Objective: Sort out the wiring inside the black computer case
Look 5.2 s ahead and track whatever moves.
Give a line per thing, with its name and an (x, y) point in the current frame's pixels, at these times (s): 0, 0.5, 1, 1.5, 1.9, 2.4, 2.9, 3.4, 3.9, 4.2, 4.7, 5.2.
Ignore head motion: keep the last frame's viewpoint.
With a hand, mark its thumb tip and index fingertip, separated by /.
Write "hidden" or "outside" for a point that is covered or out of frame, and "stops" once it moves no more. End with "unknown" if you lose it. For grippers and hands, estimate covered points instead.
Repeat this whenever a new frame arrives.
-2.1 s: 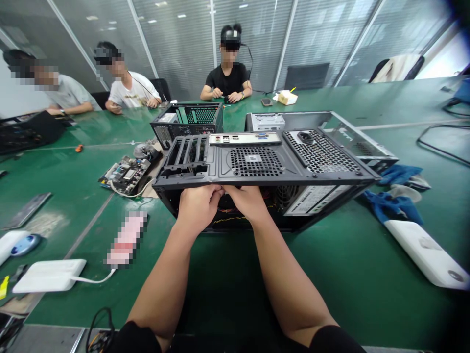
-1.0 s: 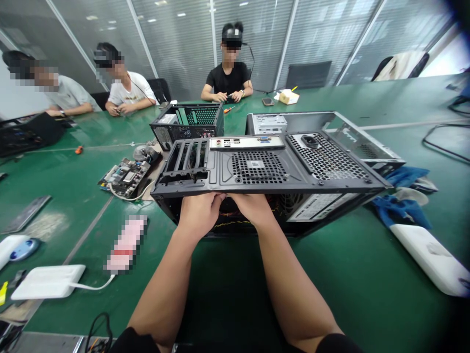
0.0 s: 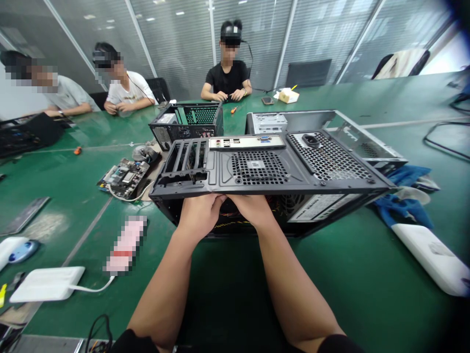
left hand: (221, 196)/(226, 197) (219, 196)/(225, 198) (223, 200)/(223, 205) (221, 197)/(223, 201) (224, 200)/(222, 206) (219, 196)/(224, 204) (224, 200)/(222, 205) (220, 194)/(225, 197) (224, 199)/(220, 206) (220, 196)/(223, 200) (223, 198)/(221, 203) (219, 195)/(223, 198)
right hand: (223, 186)/(220, 175) (224, 186)/(222, 171) (225, 187)/(221, 181) (225, 187)/(221, 173) (226, 186)/(220, 180) (225, 187)/(219, 176) (226, 185)/(221, 186) (224, 186)/(219, 175) stops

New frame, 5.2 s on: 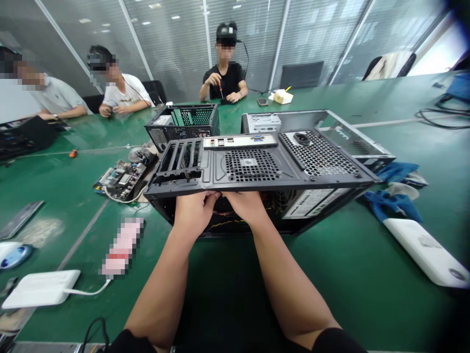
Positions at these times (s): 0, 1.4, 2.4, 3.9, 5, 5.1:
left hand: (214, 193)/(218, 196) (213, 191)/(220, 189) (215, 191)/(220, 191) (214, 192)/(215, 194) (217, 189)/(217, 189) (216, 184)/(213, 185)
right hand: (220, 182)/(215, 175) (220, 183)/(214, 174) (220, 181)/(215, 173) (221, 181)/(214, 177) (223, 188)/(222, 193) (224, 196)/(224, 203)

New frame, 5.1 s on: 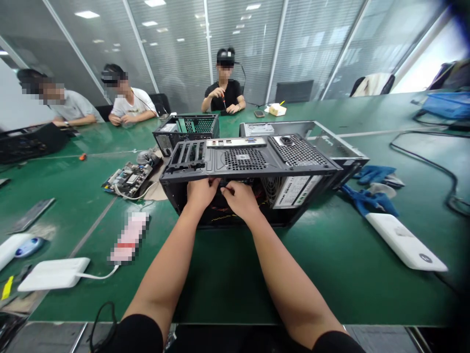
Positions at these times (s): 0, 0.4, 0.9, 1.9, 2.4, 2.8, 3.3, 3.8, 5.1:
yellow and black twisted power cable: (224, 217) (230, 215) (244, 213) (248, 219) (254, 221) stops
thin red, yellow and black wire: (221, 183) (228, 187) (233, 185) stops
left hand: (217, 179)/(215, 181) (227, 189)/(220, 187) (219, 216)/(220, 217) (226, 221)/(227, 224) (234, 231)/(235, 231) (234, 232)/(236, 230) (229, 227)/(231, 226) (231, 228)/(233, 228) (226, 227)/(227, 225)
right hand: (223, 189)/(224, 195) (234, 215)/(236, 221) (232, 232)/(233, 238) (227, 232)/(229, 239) (236, 221)/(241, 233) (236, 223)/(244, 230) (233, 227)/(236, 228) (235, 225)/(236, 225) (233, 219)/(236, 227)

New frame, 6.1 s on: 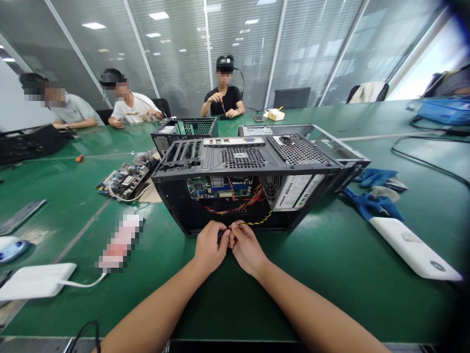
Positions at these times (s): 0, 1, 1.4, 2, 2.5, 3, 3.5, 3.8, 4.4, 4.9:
right hand: (233, 224)/(235, 229) (235, 221)/(238, 231) (233, 222)/(237, 233) (234, 221)/(238, 237) (233, 222)/(236, 236) (234, 220)/(234, 235) (234, 220)/(235, 235) (237, 217)/(233, 234) (232, 220)/(232, 237) (231, 221)/(233, 239)

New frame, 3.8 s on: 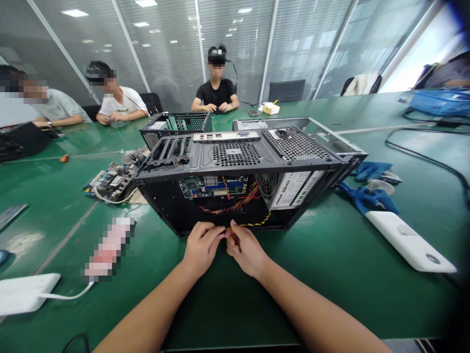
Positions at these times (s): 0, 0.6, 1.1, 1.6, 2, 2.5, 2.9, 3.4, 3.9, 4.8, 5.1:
left hand: (220, 234)/(224, 228) (221, 234)/(219, 231) (219, 232)/(217, 231) (217, 232)/(223, 229) (220, 233)/(222, 231) (221, 232)/(218, 233) (219, 232)/(219, 229) (221, 232)/(222, 234) (223, 238)/(221, 234) (220, 238)/(222, 236) (219, 232)/(221, 239)
right hand: (231, 218)/(228, 235) (226, 221)/(227, 239) (225, 223)/(228, 241) (226, 223)/(226, 242) (225, 223)/(225, 242) (224, 223)/(226, 241) (223, 223)/(223, 242) (223, 225)/(225, 240) stops

